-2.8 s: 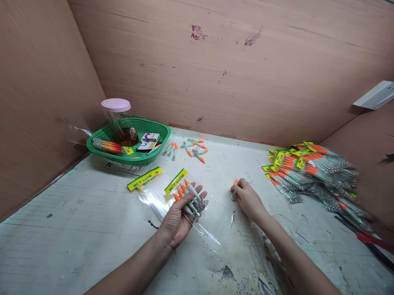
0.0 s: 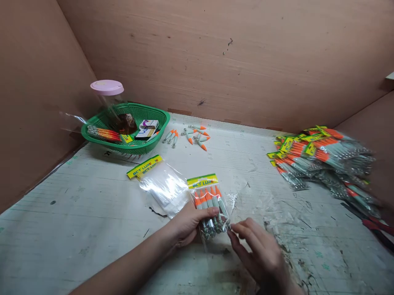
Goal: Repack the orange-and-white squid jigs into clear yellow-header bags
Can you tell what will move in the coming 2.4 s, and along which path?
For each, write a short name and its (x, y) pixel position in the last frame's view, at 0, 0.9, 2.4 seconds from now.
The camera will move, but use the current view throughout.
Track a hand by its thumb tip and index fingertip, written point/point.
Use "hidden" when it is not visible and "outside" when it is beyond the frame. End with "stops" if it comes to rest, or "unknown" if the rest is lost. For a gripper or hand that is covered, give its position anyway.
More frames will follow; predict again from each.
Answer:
clear yellow-header bag of squid jigs: (208, 205) (221, 208) (221, 222)
orange-and-white squid jig: (221, 204) hidden (236, 224)
left hand: (223, 209)/(220, 203) (222, 244)/(235, 217) (211, 263)/(221, 273)
right hand: (236, 234)/(230, 231) (246, 244)/(240, 252) (253, 271)/(237, 267)

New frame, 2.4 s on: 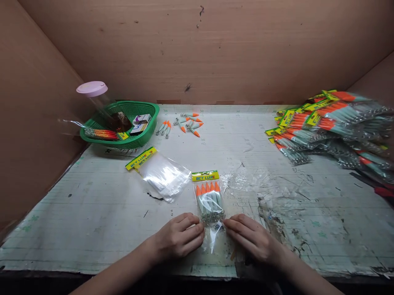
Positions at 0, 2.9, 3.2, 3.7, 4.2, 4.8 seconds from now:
clear yellow-header bag: hidden (183, 164) (162, 161) (153, 162) (161, 164) (169, 166)
orange-and-white squid jig: hidden hidden hidden (193, 141) (198, 159) (233, 208)
orange-and-white squid jig: hidden hidden hidden (190, 131) (207, 152) (215, 145)
orange-and-white squid jig: hidden hidden (193, 130) (196, 133) (216, 158) (224, 154)
right hand: (235, 238)/(220, 234) (201, 175)/(203, 179) (193, 135)/(195, 135) (203, 142)/(206, 141) (217, 155)/(220, 157) (240, 156)/(239, 156)

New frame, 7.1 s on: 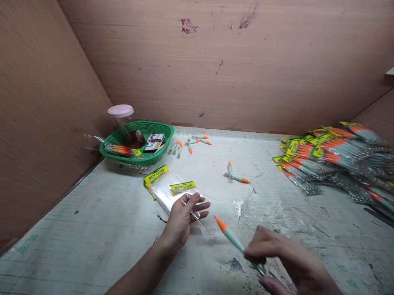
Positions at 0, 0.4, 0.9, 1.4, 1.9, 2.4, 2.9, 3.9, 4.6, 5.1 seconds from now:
clear yellow-header bag: (190, 203) (204, 201) (203, 197) (199, 207) (190, 201) (191, 201) (191, 200) (194, 203) (192, 202) (195, 204)
orange-and-white squid jig: (233, 238) (210, 206) (201, 204) (201, 210) (189, 199) (189, 199) (190, 199) (193, 203) (191, 204) (195, 207)
orange-and-white squid jig: (230, 170) (230, 170) (230, 170) (230, 170) (230, 170) (230, 171) (213, 225) (193, 199) (190, 200) (194, 202)
orange-and-white squid jig: (238, 179) (238, 179) (238, 179) (238, 179) (238, 179) (238, 179) (238, 179) (227, 175) (219, 226) (203, 200)
left hand: (200, 193)/(198, 199) (204, 197)/(210, 193) (202, 200)/(211, 193) (197, 196)/(204, 189) (190, 191)/(194, 185) (190, 191)/(194, 185) (188, 189)/(194, 185) (194, 193)/(199, 188) (193, 191)/(198, 188) (197, 194)/(202, 191)
right hand: (254, 265)/(246, 254) (228, 234)/(215, 223) (224, 232)/(208, 220) (230, 217)/(230, 211) (228, 177)/(230, 179) (233, 182)/(229, 180) (246, 251)/(236, 249) (227, 174)/(229, 176) (237, 255)/(229, 248) (223, 218)/(215, 218)

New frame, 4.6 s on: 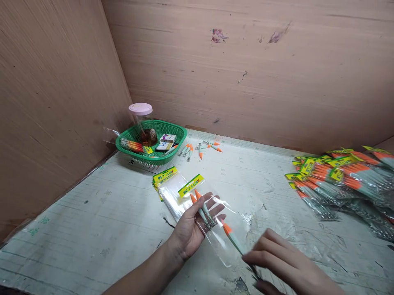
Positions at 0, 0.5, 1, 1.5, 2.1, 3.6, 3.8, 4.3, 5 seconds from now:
clear yellow-header bag: (202, 209) (205, 211) (198, 206) (198, 204) (196, 205) (199, 207) (199, 208) (197, 206) (182, 192)
orange-and-white squid jig: (199, 210) (203, 213) (195, 208) (194, 207) (193, 207) (195, 211) (195, 211) (194, 210) (179, 197)
orange-and-white squid jig: (204, 207) (209, 210) (197, 202) (194, 200) (197, 202) (199, 207) (199, 208) (197, 204) (181, 192)
orange-and-white squid jig: (234, 240) (216, 209) (204, 200) (202, 199) (201, 199) (204, 204) (204, 204) (202, 201) (184, 188)
orange-and-white squid jig: (200, 152) (200, 152) (200, 152) (201, 152) (218, 189) (212, 206) (213, 205) (206, 197) (187, 183)
orange-and-white squid jig: hidden hidden hidden hidden (229, 185) (217, 188) (217, 188) (217, 188) (223, 197)
left hand: (204, 197)/(210, 195) (208, 201)/(213, 198) (203, 196)/(208, 194) (203, 197)/(208, 195) (203, 197)/(206, 192) (206, 200)/(208, 193) (206, 200)/(209, 194) (199, 195)/(205, 190) (181, 184)/(187, 177)
right hand: (253, 275)/(245, 266) (236, 232)/(229, 231) (227, 166)/(226, 170) (201, 154)/(204, 152) (230, 197)/(228, 191) (231, 226)/(230, 225) (231, 225)/(228, 223) (245, 206)/(244, 209) (234, 206)/(231, 205)

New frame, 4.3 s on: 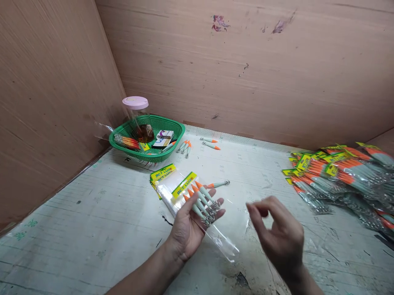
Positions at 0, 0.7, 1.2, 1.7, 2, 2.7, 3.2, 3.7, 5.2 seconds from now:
clear yellow-header bag: (197, 203) (181, 189) (183, 192) (187, 194) (185, 191) (197, 203) (200, 204) (209, 206) (228, 223)
orange-and-white squid jig: (195, 208) (178, 195) (180, 197) (185, 200) (184, 198) (195, 208) (198, 208) (202, 212) (222, 225)
orange-and-white squid jig: (199, 203) (181, 190) (183, 193) (188, 195) (188, 194) (200, 204) (202, 204) (208, 209) (226, 224)
orange-and-white squid jig: (203, 199) (184, 185) (186, 188) (191, 190) (190, 189) (203, 199) (207, 201) (213, 206) (229, 224)
orange-and-white squid jig: (206, 194) (186, 180) (189, 183) (194, 185) (193, 184) (207, 195) (210, 197) (218, 203) (235, 224)
orange-and-white squid jig: (217, 185) (223, 194) (236, 208) (229, 213) (232, 212) (225, 203) (226, 204) (226, 205) (240, 224)
left hand: (200, 193)/(205, 187) (181, 181)/(186, 174) (185, 183)/(188, 178) (190, 185)/(194, 180) (190, 186)/(194, 181) (204, 195)/(206, 191) (206, 195)/(208, 190) (215, 205)/(220, 202) (227, 255)/(211, 229)
right hand: (247, 203)/(246, 206) (235, 202)/(231, 201) (252, 213)/(246, 218) (248, 216)/(241, 225) (251, 214)/(242, 223) (244, 221)/(239, 214) (245, 223)/(242, 220) (245, 222)/(244, 217) (230, 268)/(225, 271)

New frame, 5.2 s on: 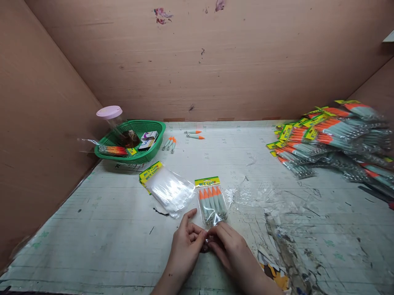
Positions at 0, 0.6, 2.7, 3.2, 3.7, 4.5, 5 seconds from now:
clear yellow-header bag: (211, 202) (211, 203) outside (392, 98) (392, 98) hidden hidden
bunch of three orange-and-white squid jigs: (170, 144) (170, 144) (170, 144) (170, 144) (170, 144) (169, 145) (212, 173)
left hand: (208, 228)/(198, 211) (200, 232)/(199, 216) unknown

